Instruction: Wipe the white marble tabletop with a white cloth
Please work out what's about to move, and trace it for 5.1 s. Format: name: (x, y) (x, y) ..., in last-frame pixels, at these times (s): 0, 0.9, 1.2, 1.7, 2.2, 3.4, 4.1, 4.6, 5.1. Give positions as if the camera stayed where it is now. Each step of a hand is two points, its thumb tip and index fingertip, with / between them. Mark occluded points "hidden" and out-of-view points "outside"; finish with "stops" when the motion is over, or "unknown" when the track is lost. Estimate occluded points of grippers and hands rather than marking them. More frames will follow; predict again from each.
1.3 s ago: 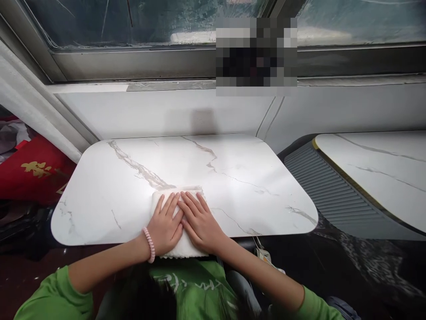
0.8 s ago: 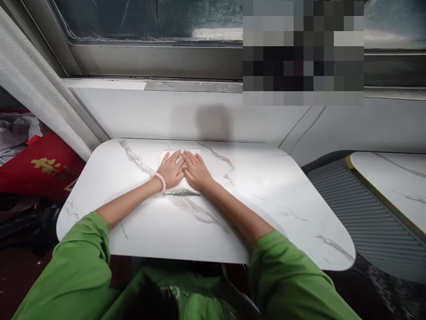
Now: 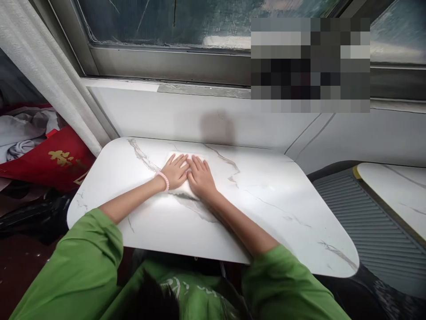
folded white cloth: (186, 177) (157, 170) (157, 154) (146, 184) (131, 220) (122, 160) (96, 215) (128, 154) (137, 154)
left hand: (187, 173)/(190, 163) (157, 169)/(161, 159) (157, 152)/(160, 144) (145, 183)/(151, 173) (133, 220)/(138, 203) (120, 158)/(126, 151) (93, 213)/(102, 195) (129, 150)/(134, 144) (135, 151)/(140, 145)
right hand: (190, 171)/(187, 159) (160, 168)/(157, 156) (160, 150)/(157, 141) (146, 183)/(146, 170) (132, 222)/(129, 201) (122, 157)/(120, 148) (94, 215)/(92, 195) (131, 150)/(130, 141) (139, 150)/(135, 142)

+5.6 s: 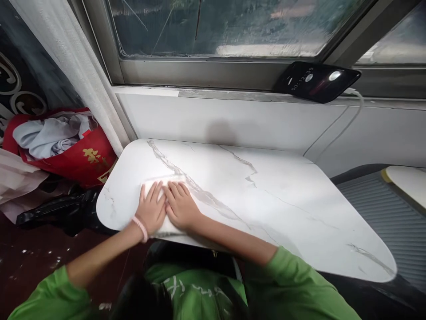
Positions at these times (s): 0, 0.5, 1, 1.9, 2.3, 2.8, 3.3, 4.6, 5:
folded white cloth: (165, 207) (175, 172) (183, 152) (206, 218) (213, 157) (218, 164) (244, 229) (271, 196) (316, 245)
left hand: (164, 204)/(169, 190) (174, 169)/(178, 159) (183, 150)/(184, 143) (210, 216)/(214, 195) (214, 153)/(218, 145) (220, 162)/(222, 153) (253, 233)/(257, 209) (283, 194)/(280, 178) (335, 250)/(328, 225)
right hand: (166, 204)/(161, 188) (177, 166)/(173, 157) (186, 148)/(180, 142) (211, 212)/(203, 194) (218, 151)/(213, 144) (226, 160)/(219, 151) (255, 227)/(247, 202) (287, 189)/(274, 176) (333, 241)/(322, 218)

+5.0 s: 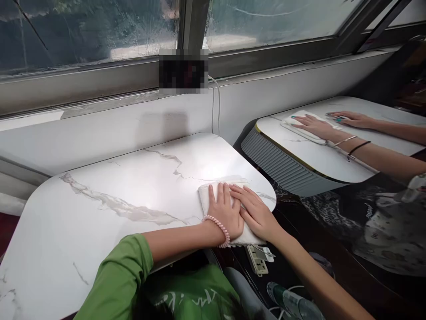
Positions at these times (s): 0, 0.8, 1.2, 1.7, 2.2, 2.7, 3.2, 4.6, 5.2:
folded white cloth: (231, 214) (224, 161) (213, 146) (234, 168) (249, 190) (230, 175) (192, 148) (210, 210) (175, 168)
left hand: (241, 212)/(234, 192) (227, 159)/(223, 148) (217, 142)/(214, 134) (239, 166)/(236, 154) (256, 189)/(255, 174) (235, 173)/(235, 161) (195, 144)/(195, 138) unknown
right hand: (238, 206)/(225, 191) (225, 154)/(215, 148) (215, 138)/(207, 134) (238, 160)/(229, 152) (256, 183)/(246, 171) (236, 168)/(227, 159) (197, 141)/(190, 137) (215, 203)/(205, 190) (178, 159)/(172, 153)

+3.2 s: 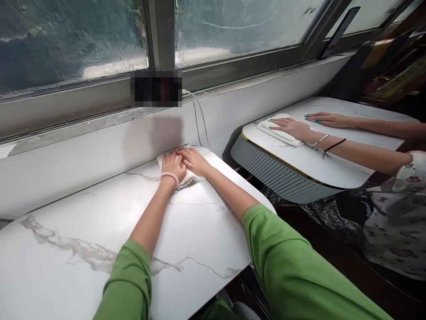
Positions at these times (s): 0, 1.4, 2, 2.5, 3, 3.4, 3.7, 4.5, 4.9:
folded white cloth: (180, 167) (206, 250) (163, 193) (152, 184) (176, 257) (169, 266) (152, 223) (139, 190) (147, 284)
right hand: (184, 160)/(176, 155) (211, 240)/(198, 222) (164, 184)/(157, 176) (156, 177)/(148, 171) (179, 248)/(166, 231) (168, 255)/(156, 235) (150, 212)/(143, 200) (137, 184)/(132, 176) (149, 270)/(138, 248)

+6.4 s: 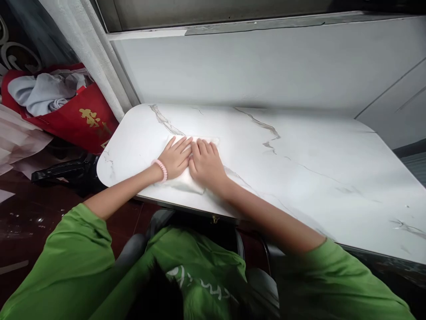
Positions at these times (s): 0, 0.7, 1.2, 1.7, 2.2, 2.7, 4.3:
folded white cloth: (191, 164) (176, 137) (180, 115) (173, 135) (154, 171) (145, 124) (142, 131)
left hand: (189, 158)/(196, 147) (175, 130)/(183, 122) (180, 108)/(186, 104) (174, 130)/(180, 121) (150, 165)/(158, 154) (148, 117)/(155, 111) (142, 126)/(145, 116)
right hand: (191, 158)/(189, 143) (176, 128)/(174, 122) (183, 107)/(179, 104) (177, 127)/(172, 122) (154, 160)/(144, 155) (148, 113)/(146, 110) (118, 144)/(112, 135)

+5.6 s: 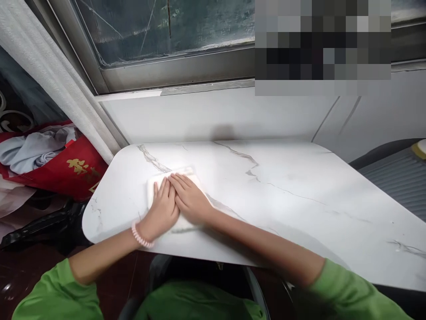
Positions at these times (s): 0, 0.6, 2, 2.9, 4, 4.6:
folded white cloth: (174, 201) (193, 169) (245, 227) (237, 150) (310, 244) (284, 158)
left hand: (177, 201)/(179, 181) (196, 166)/(198, 153) (260, 234)/(256, 203) (242, 148)/(243, 140) (323, 246)/(323, 221) (298, 154)/(298, 141)
right hand: (176, 195)/(168, 179) (196, 163)/(188, 152) (255, 223)/(245, 194) (245, 145)/(236, 136) (332, 237)/(310, 207) (299, 149)/(286, 138)

